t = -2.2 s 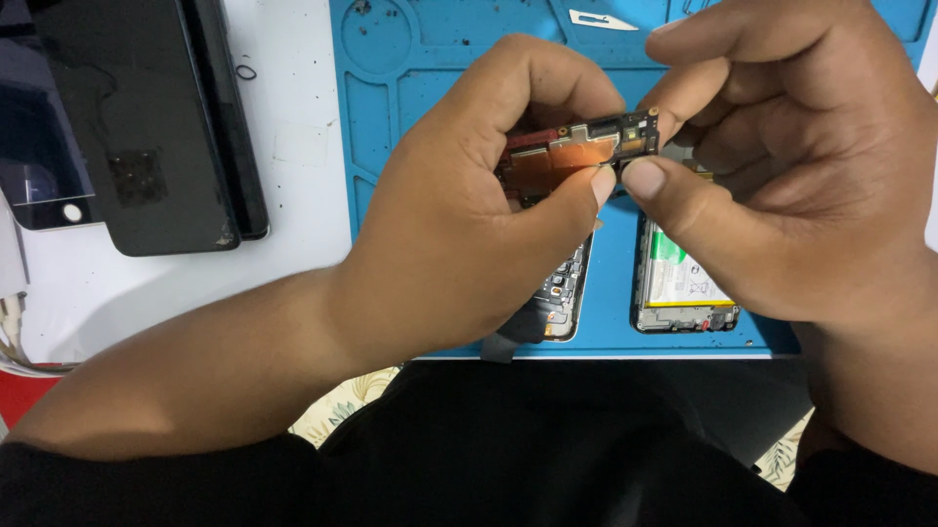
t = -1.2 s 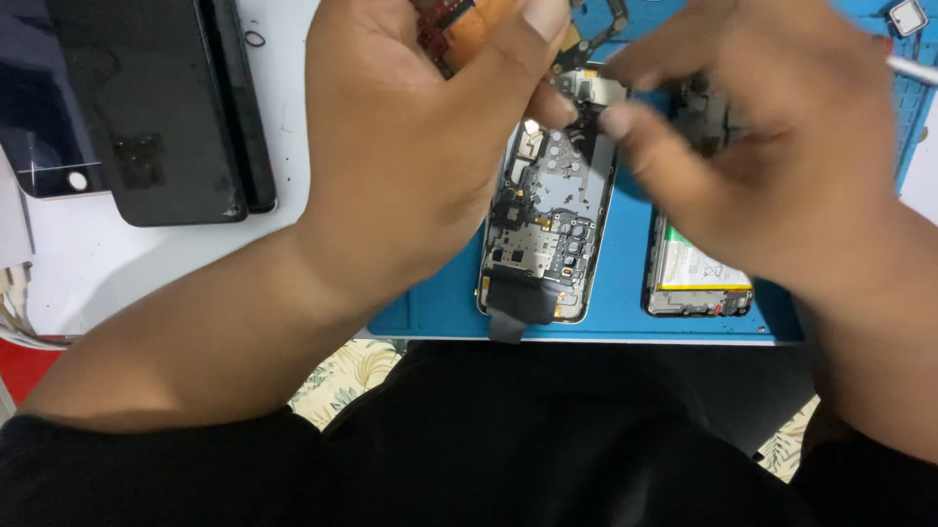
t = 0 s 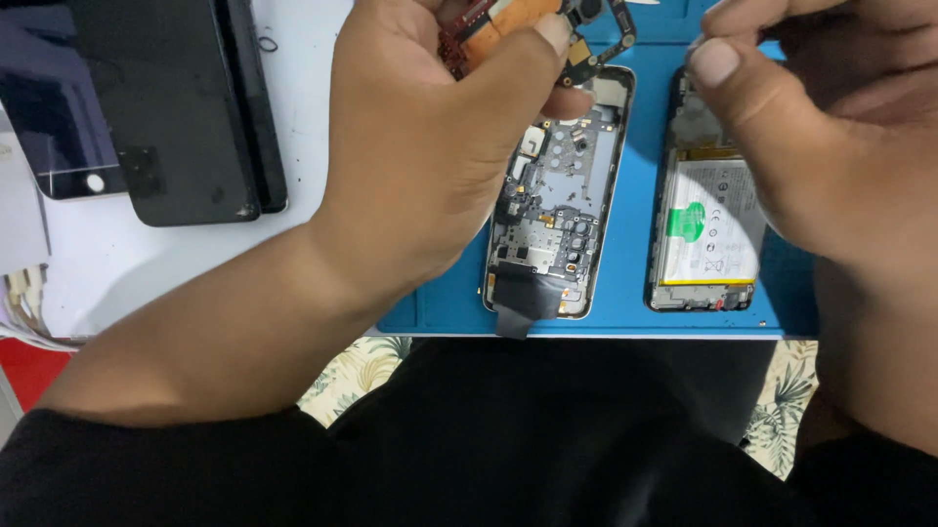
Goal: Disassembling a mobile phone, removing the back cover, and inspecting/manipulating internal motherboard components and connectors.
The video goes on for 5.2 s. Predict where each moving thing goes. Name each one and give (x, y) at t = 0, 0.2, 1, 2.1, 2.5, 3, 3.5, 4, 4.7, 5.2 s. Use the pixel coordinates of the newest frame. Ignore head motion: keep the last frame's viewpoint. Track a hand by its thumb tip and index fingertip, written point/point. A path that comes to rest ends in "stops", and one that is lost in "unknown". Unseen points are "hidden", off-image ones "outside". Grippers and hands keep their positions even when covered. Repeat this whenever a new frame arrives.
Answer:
phone motherboard with copper foil: (528, 23) (533, 16) (582, 46) (582, 57) (583, 60) (591, 82) (612, 98) (646, 97) (711, 70) (719, 71)
small camera module with silver connector: (698, 47) (695, 53) (681, 89) (699, 64) (692, 65) (702, 70) (752, 40) (725, 55) (665, 99) (652, 114)
left hand: (547, 25)/outside (556, 25)/outside (603, 79)/outside (591, 92)/outside (604, 80)/outside (623, 77)/(628, 18) (605, 90)/outside (631, 81)/(622, 49) (649, 121)/(662, 75) (631, 102)/(640, 98)
right hand: (711, 46)/(737, 42) (703, 68)/(728, 43) (674, 97)/(706, 66) (698, 77)/(735, 36) (687, 78)/(727, 42) (702, 88)/(737, 40) (747, 52)/(805, 11) (718, 70)/(772, 30) (660, 98)/(685, 83) (646, 117)/(669, 95)

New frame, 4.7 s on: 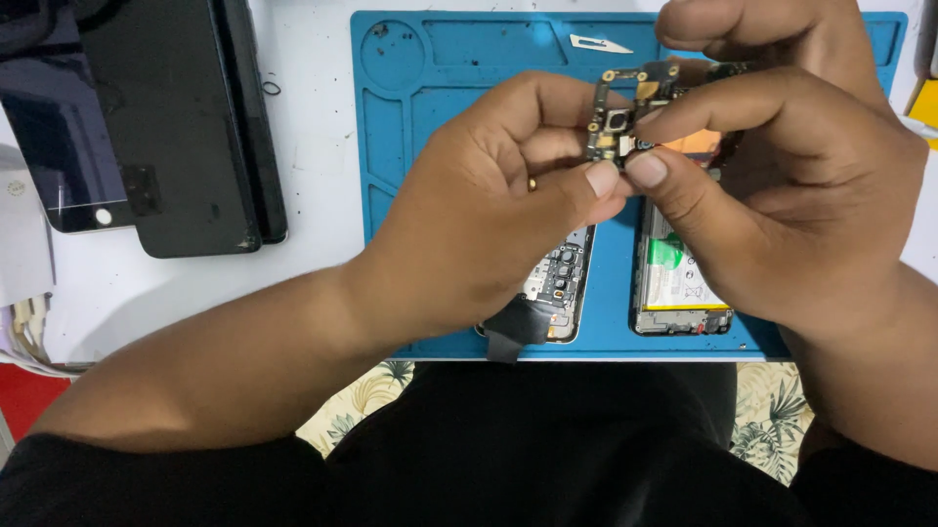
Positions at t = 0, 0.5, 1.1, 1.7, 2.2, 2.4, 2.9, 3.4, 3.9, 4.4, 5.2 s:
phone motherboard with copper foil: (674, 123) (680, 125) (680, 120) (679, 134) (679, 136) (679, 139) (679, 139) (681, 137) (683, 138) (681, 143) (663, 137)
small camera module with silver connector: (636, 145) (625, 158) (624, 162) (627, 164) (629, 169) (629, 169) (627, 169) (629, 169) (626, 166) (627, 168) hidden
left hand: (619, 171)/(632, 127) (602, 154)/(612, 147) (618, 179)/(607, 168) (607, 172)/(599, 172) (614, 178)/(613, 167) (613, 184)/(609, 168) (609, 180)/(609, 167) (610, 188)/(614, 159) (610, 187)/(605, 170) (607, 185)/(599, 180) (587, 154)/(594, 142)
right hand: (632, 144)/(653, 132) (619, 161)/(639, 142) (608, 168)/(637, 145) (626, 164)/(673, 149) (633, 164)/(675, 154) (641, 150)/(682, 141) (630, 164)/(680, 140) (634, 157)/(675, 143) (632, 153)/(672, 146) (627, 162)/(683, 139) (619, 157)/(682, 110)

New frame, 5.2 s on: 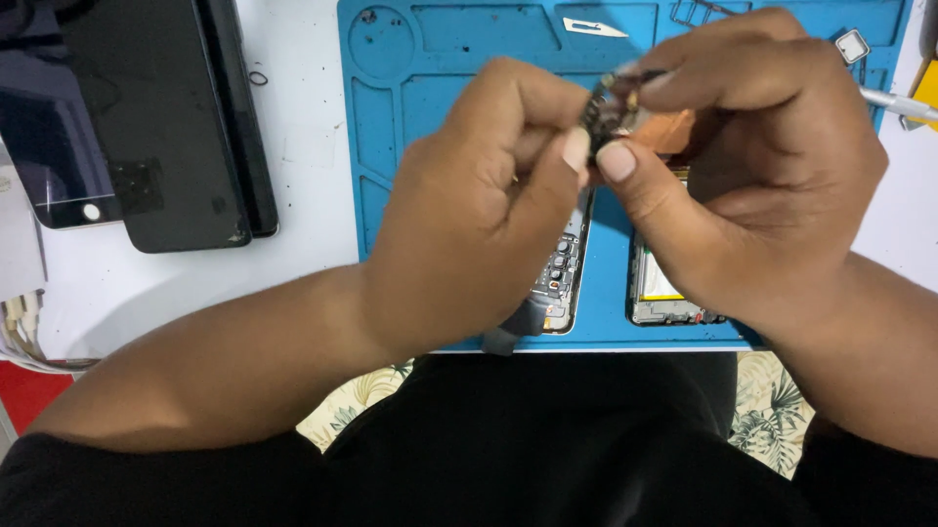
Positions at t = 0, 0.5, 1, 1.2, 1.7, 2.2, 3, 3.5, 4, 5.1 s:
phone motherboard with copper foil: (654, 120) hidden hidden hidden hidden hidden (510, 50) (526, 73) (535, 87) (560, 125)
open phone housing with gray interior: (560, 256) (560, 256) (560, 256) (560, 256) (518, 230) (524, 228) (539, 224) stops
small camera module with silver connector: hidden hidden hidden hidden hidden hidden (639, 91) (634, 98) (621, 110) (646, 91)
left hand: (575, 139)/(583, 127) (445, 14)/outside (418, 37)/(447, 21) (419, 29)/(454, 16) (415, 48)/(458, 5) (399, 43)/(458, 23) (444, 26)/(474, 0) (479, 29)/outside (517, 60)/(533, 3) (564, 133)/(596, 50)
right hand: (610, 142)/(673, 92) (583, 108)/(587, 102) (537, 133)/(517, 102) (533, 124)/(477, 98) (567, 103)/(547, 101) (561, 94)/(555, 99) (663, 65)/(643, 87) (657, 85)/(633, 78) (631, 111)/(630, 86) (659, 96)/(672, 66)

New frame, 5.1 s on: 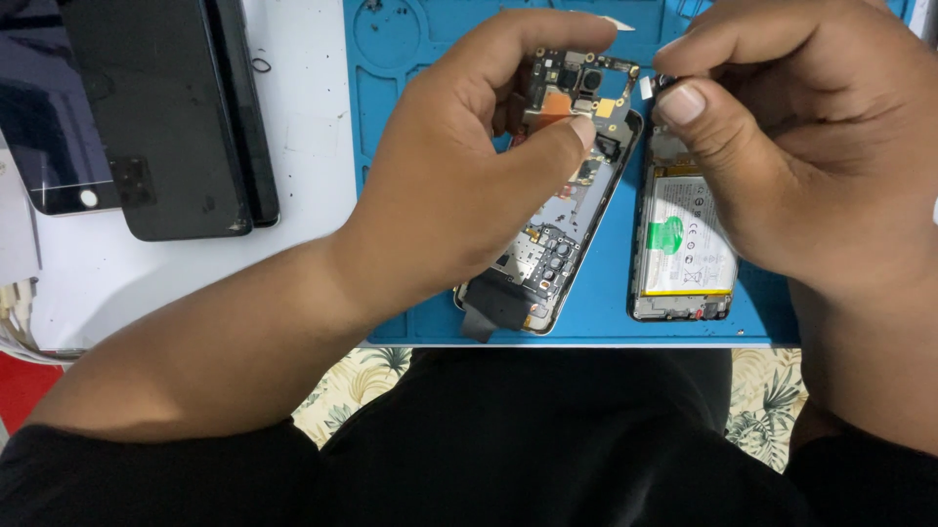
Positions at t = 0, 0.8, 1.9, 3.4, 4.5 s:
phone motherboard with copper foil: (572, 117) (605, 133) (662, 129) (662, 133) (648, 171)
small camera module with silver connector: (657, 85) (659, 72) (615, 118) (616, 122) (618, 131)
left hand: (576, 125)/(609, 42) (579, 92)/(585, 93) (607, 138)/(603, 126) (593, 141)/(590, 141) (597, 145)/(596, 151)
right hand: (670, 90)/(683, 60) (677, 80)/(689, 53) (616, 121)/(630, 110) (616, 132)/(651, 96) (625, 128)/(648, 70)

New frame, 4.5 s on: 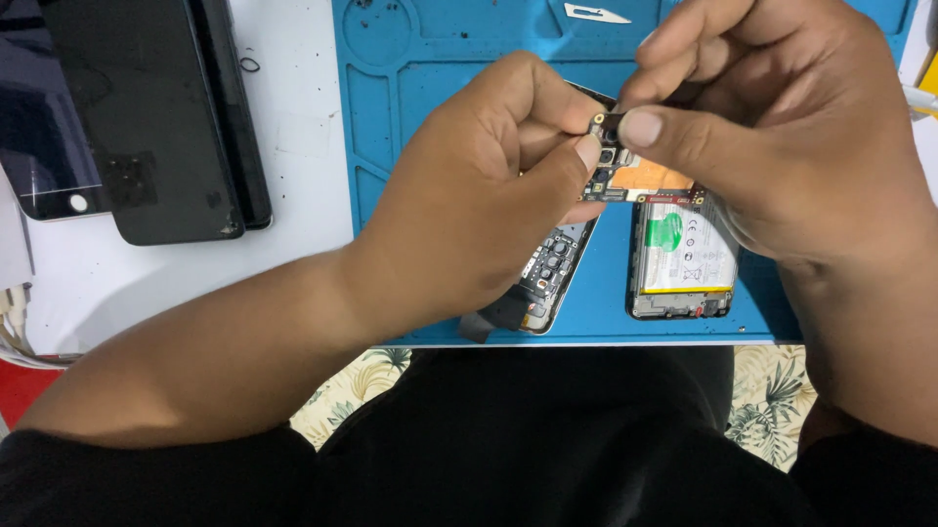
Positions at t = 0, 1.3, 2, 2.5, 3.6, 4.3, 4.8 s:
phone motherboard with copper foil: (645, 167) (648, 175) (643, 177) (634, 172) (609, 99) (541, 53) (534, 63)
small camera module with silver connector: (614, 126) (618, 138) (615, 138) (611, 134) hidden (477, 32) hidden
small black camera module: hidden hidden hidden hidden hidden (573, 176) (568, 155)
left hand: (591, 141)/(591, 146) (610, 152)/(608, 148) (597, 136)/(596, 152) (580, 127)/(575, 144) (533, 59)/(542, 66) (446, 15)/(496, 4) (471, 10)/(493, 15)
right hand: (621, 122)/(644, 62) (622, 141)/(636, 58) (612, 137)/(646, 64) (631, 117)/(653, 59) (681, 67)/(674, 43) (570, 191)/(572, 158) (581, 168)/(582, 150)

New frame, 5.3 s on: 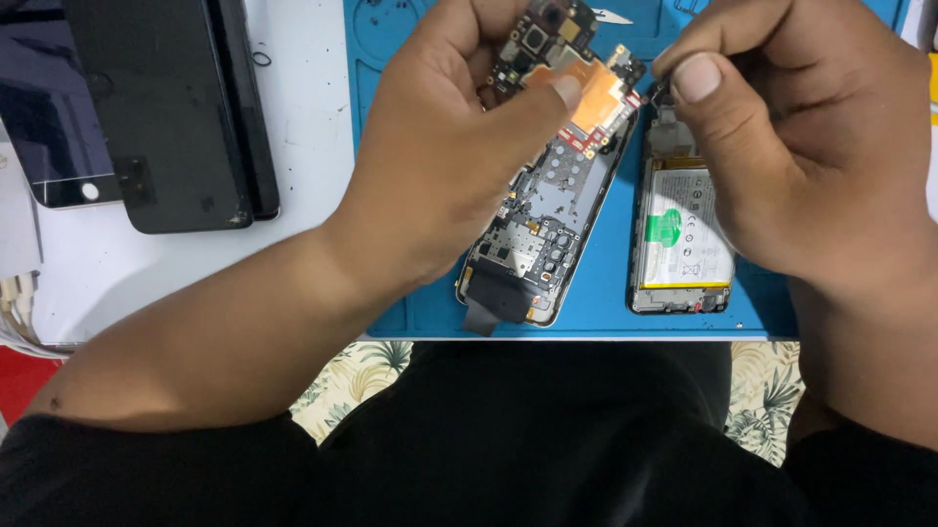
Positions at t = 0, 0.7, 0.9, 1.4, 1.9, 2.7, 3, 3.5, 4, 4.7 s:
phone motherboard with copper foil: (572, 79) (595, 103) (607, 106) (621, 67) (610, 57) (578, 75) (587, 73) (589, 83) (605, 81) (597, 85)
small black camera module: (663, 88) (713, 68) (709, 79) (715, 64) (702, 67) (675, 82) (682, 78) (690, 78) (696, 78) (652, 150)
left hand: (578, 78)/(574, 4) (524, 123)/(585, 134) (528, 130)/(594, 139) (545, 122)/(629, 57) (585, 81)/(594, 34) (582, 99)/(582, 16) (549, 66)/(576, 14) (559, 77)/(574, 8) (579, 107)/(584, 125) (590, 125)/(611, 192)
right hand: (694, 72)/(675, 74) (752, 43)/(720, 57) (744, 58)/(716, 66) (742, 36)/(715, 49) (721, 52)/(686, 52) (697, 64)/(661, 57) (702, 61)/(675, 51) (715, 49)/(691, 67) (712, 66)/(708, 52) (657, 158)/(674, 141)

